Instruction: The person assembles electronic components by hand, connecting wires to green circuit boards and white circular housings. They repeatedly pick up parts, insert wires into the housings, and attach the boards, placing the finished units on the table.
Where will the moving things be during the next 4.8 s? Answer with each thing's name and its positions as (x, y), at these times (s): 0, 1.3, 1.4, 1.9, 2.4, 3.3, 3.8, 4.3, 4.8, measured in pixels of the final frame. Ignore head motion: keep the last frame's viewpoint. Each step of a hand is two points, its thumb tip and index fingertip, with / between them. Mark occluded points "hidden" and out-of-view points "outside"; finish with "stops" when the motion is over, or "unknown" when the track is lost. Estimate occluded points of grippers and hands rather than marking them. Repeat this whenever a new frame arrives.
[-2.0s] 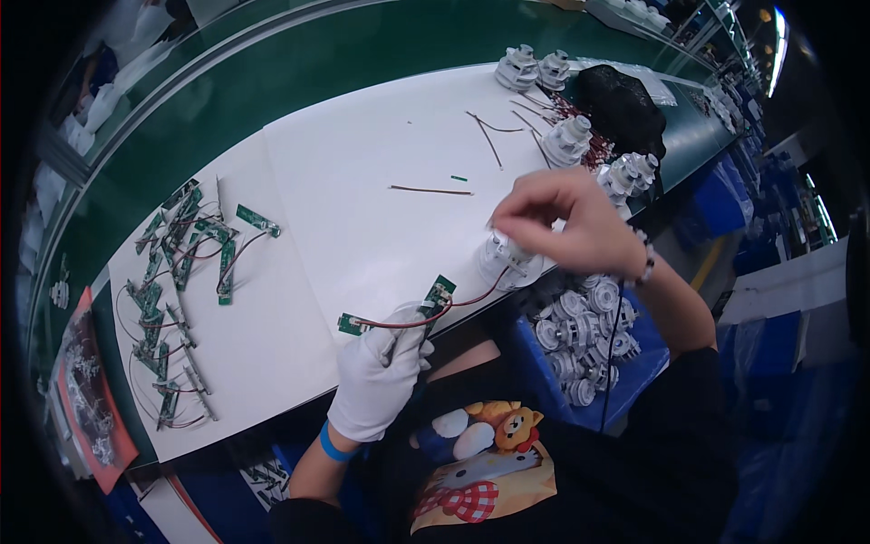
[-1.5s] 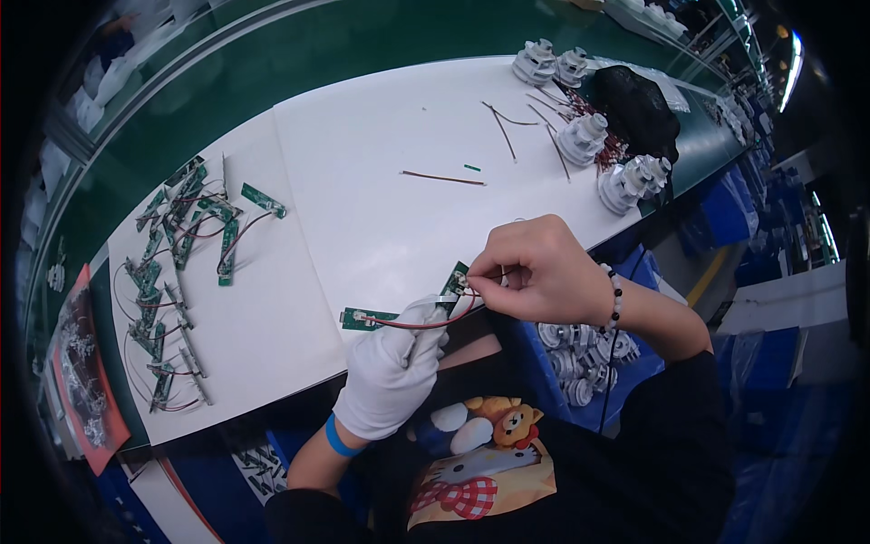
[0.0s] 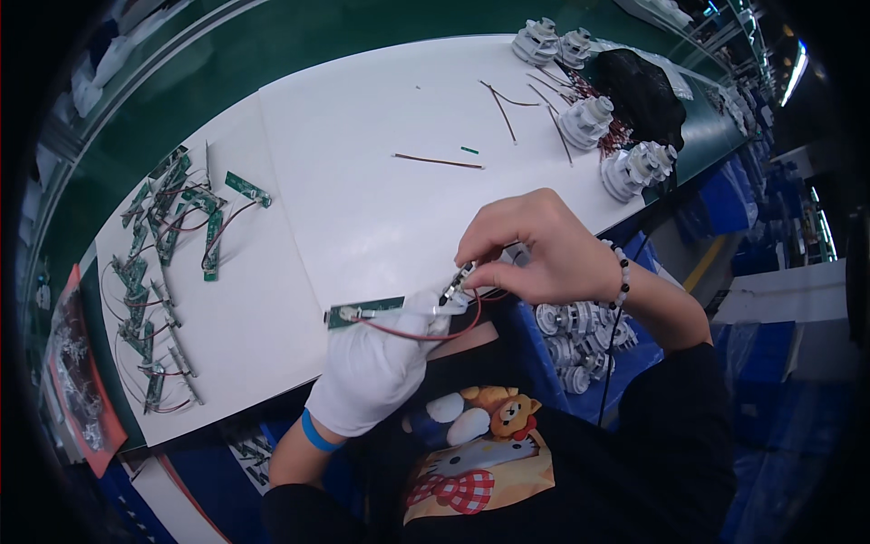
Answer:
white circular motor housing: (514, 256) (242, 65) (226, 72) (131, 144) stops
wired pair of green circuit boards: (451, 290) (261, 80) (231, 81) stops
white circular motor housing: (625, 174) (625, 174) (625, 174) (625, 172) (661, 182) (447, 227) stops
red and black connector wire: (560, 135) (560, 135) (560, 135) (560, 135) (560, 135) (560, 135) (560, 135) (559, 128) (512, 144)
left hand: (416, 323)/(428, 295) (268, 19)/(237, 44) (267, 11)/(223, 17) (180, 220)/(128, 127) (180, 377)/(98, 321) (265, 292)/(241, 243) (336, 249)/(337, 185) (415, 221)/(435, 165) (426, 197)/(413, 134)
right hand: (478, 287)/(465, 248) (545, 238)/(562, 202) (571, 229)/(601, 199) (615, 172)/(661, 166) (647, 180)/(699, 179) (494, 228)/(471, 146) (611, 160)/(611, 159) (563, 157)/(564, 161) (554, 190)/(558, 186)

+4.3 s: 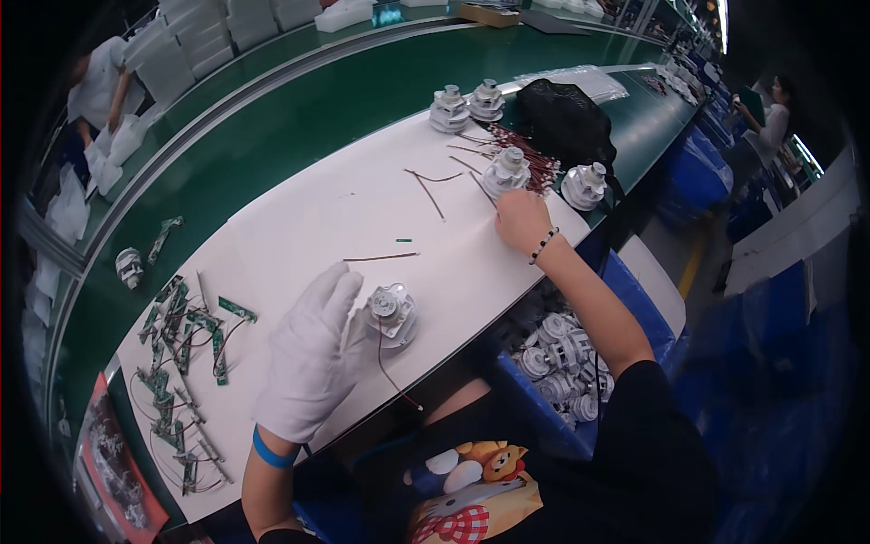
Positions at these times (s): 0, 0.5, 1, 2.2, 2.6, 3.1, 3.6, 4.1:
white circular motor housing: (389, 317) (389, 317) (396, 333) (368, 316) (354, 324) (350, 328) (362, 331) (365, 326)
red and black connector wire: (484, 190) (423, 234) (408, 392) (454, 310) (402, 327) (385, 329) (395, 339) (405, 350)
left hand: (354, 324)/(353, 279) (344, 310)/(322, 264) (380, 373)/(386, 353) (377, 297)/(345, 314) (367, 333)/(347, 275) (366, 348)/(357, 290) (369, 350)/(354, 286) (258, 339)/(255, 335)
right hand: (501, 214)/(505, 216) (484, 256)/(485, 252) (456, 357)/(443, 346) (450, 318)/(447, 315) (399, 333)/(396, 331) (379, 331)/(380, 337) (389, 333)/(386, 334) (447, 367)/(436, 372)

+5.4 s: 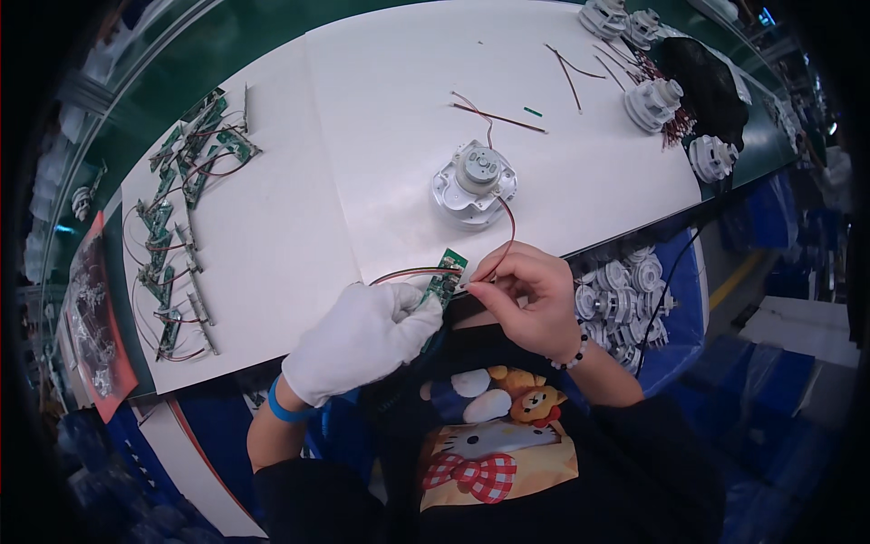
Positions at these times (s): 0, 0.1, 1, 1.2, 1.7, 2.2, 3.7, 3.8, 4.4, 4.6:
red and black connector wire: (510, 241) (511, 239) (506, 245) (517, 246) (516, 251) (501, 249) (516, 155) (516, 155) (522, 159) hidden
wired pair of green circuit boards: (444, 277) (449, 280) (456, 297) (461, 287) (464, 290) (442, 294) (455, 258) (456, 258) (457, 249) (391, 259)
left hand: (431, 312)/(426, 327) (431, 314)/(427, 327) (438, 309)/(429, 337) (435, 311)/(429, 334) (439, 321)/(431, 349) (427, 326)/(415, 354) (432, 301)/(419, 316) (432, 301)/(420, 315) (435, 298)/(429, 303) (399, 312)/(397, 287)
right hand: (476, 287)/(480, 287) (476, 284)/(479, 282) (478, 292)/(483, 285) (483, 290)/(488, 283) (480, 298)/(456, 268) (518, 214)/(506, 207) (487, 254)/(494, 246) (487, 254)/(496, 245) (477, 252)/(483, 246) (432, 260)/(447, 238)

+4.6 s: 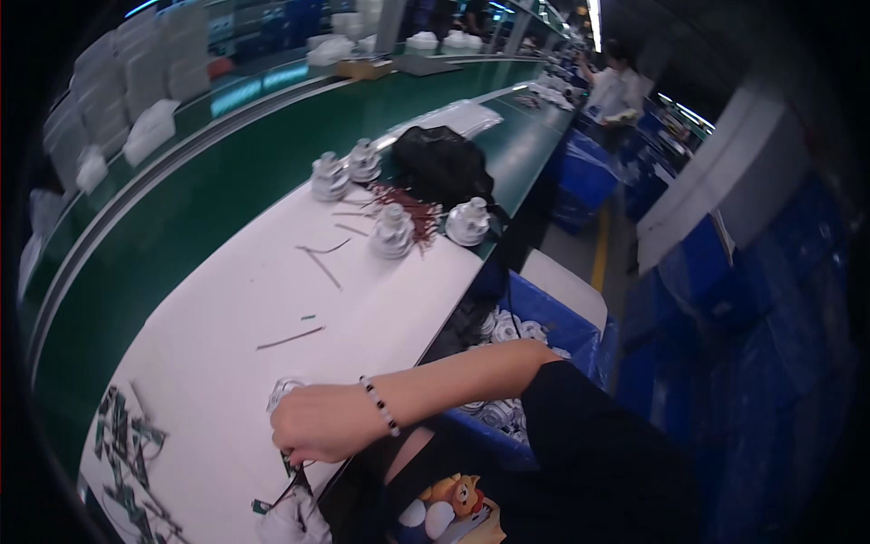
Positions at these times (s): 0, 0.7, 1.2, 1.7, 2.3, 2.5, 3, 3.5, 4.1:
white circular motor housing: (285, 397) (285, 397) (309, 401) (135, 272) (89, 326) stops
wired pair of green circuit boards: (292, 469) (259, 461) (221, 440) (155, 334) (121, 326) stops
white circular motor housing: (393, 231) (393, 231) (393, 231) (393, 231) (393, 231) (393, 231) (397, 235) (339, 307) (308, 378)
left hand: (309, 503)/(299, 489) (272, 488)/(269, 480) (311, 402)/(292, 369) (135, 250)/(128, 253) (147, 264)/(115, 244) (247, 461)/(171, 387) unknown
right hand: (303, 464)/(303, 446) (282, 441)/(263, 420) (320, 349)/(323, 376) (341, 369)/(339, 389) (336, 398)/(335, 398) (347, 385)/(338, 375) (391, 257)/(405, 187) (348, 335)/(360, 223) (341, 406)/(335, 327)

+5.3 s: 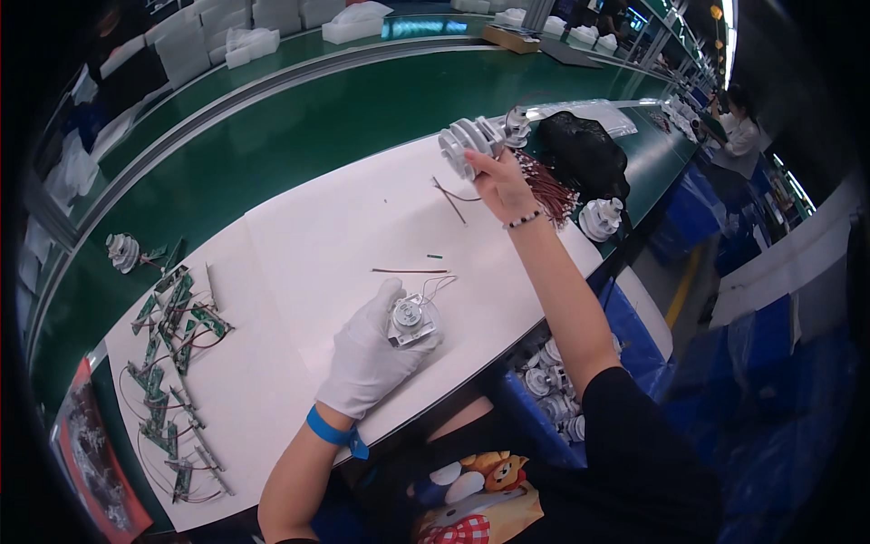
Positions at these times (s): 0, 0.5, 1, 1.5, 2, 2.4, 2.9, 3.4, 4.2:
white circular motor housing: (412, 321) (407, 333) (362, 373) (354, 380) (354, 380) (354, 380) (357, 379) (359, 376) (362, 370)
white circular motor housing: (469, 146) (452, 155) stops
red and black connector wire: (411, 271) (411, 271) (392, 270) (412, 281) (423, 289) (412, 332) (397, 399) (410, 399) (392, 387)
left hand: (432, 336)/(398, 286) (420, 357)/(396, 303) (376, 387)/(350, 347) (352, 419)/(304, 353) (316, 416)/(273, 358) (314, 396)/(277, 347) (366, 401)/(332, 356) (372, 400)/(332, 360) (379, 393)/(332, 359)
right hand: (471, 153)/(474, 128) (432, 179)/(485, 133) (412, 283)/(407, 276) (398, 283)/(386, 271) (418, 291)/(417, 284) (415, 289)/(413, 288) (389, 402)/(381, 399) (399, 397)/(395, 391) (387, 384)/(385, 389)

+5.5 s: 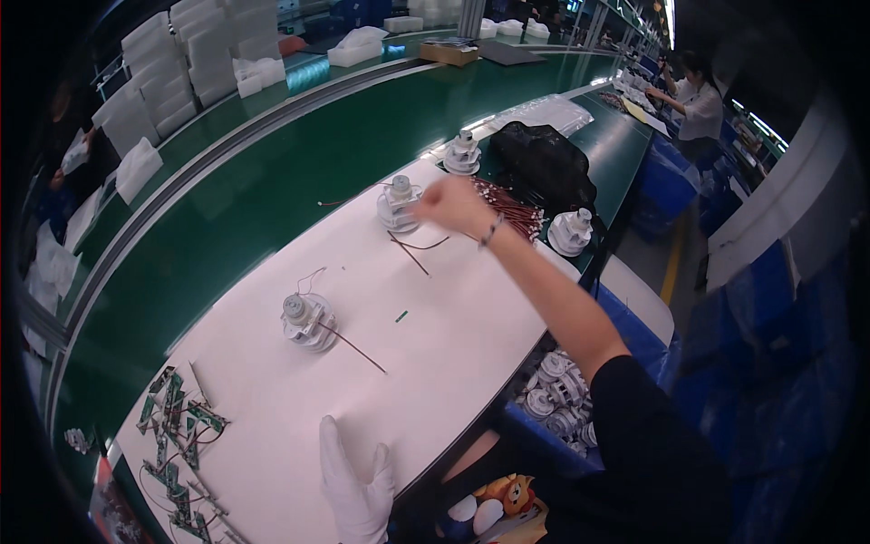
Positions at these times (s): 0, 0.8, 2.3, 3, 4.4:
white circular motor housing: (461, 154) (425, 275) (383, 439) (381, 445) (384, 433)
red and black connector wire: (411, 256) hidden (430, 263) (433, 287) (460, 469)
left hand: (381, 453)/(334, 423) (376, 460)/(314, 436) (373, 405)/(339, 410) (372, 449)/(374, 413) (395, 448)/(364, 401)
right hand: (413, 220)/(432, 214) (432, 311)/(386, 222) (455, 258)/(449, 255) (416, 274)/(412, 263) (405, 439)/(406, 442)

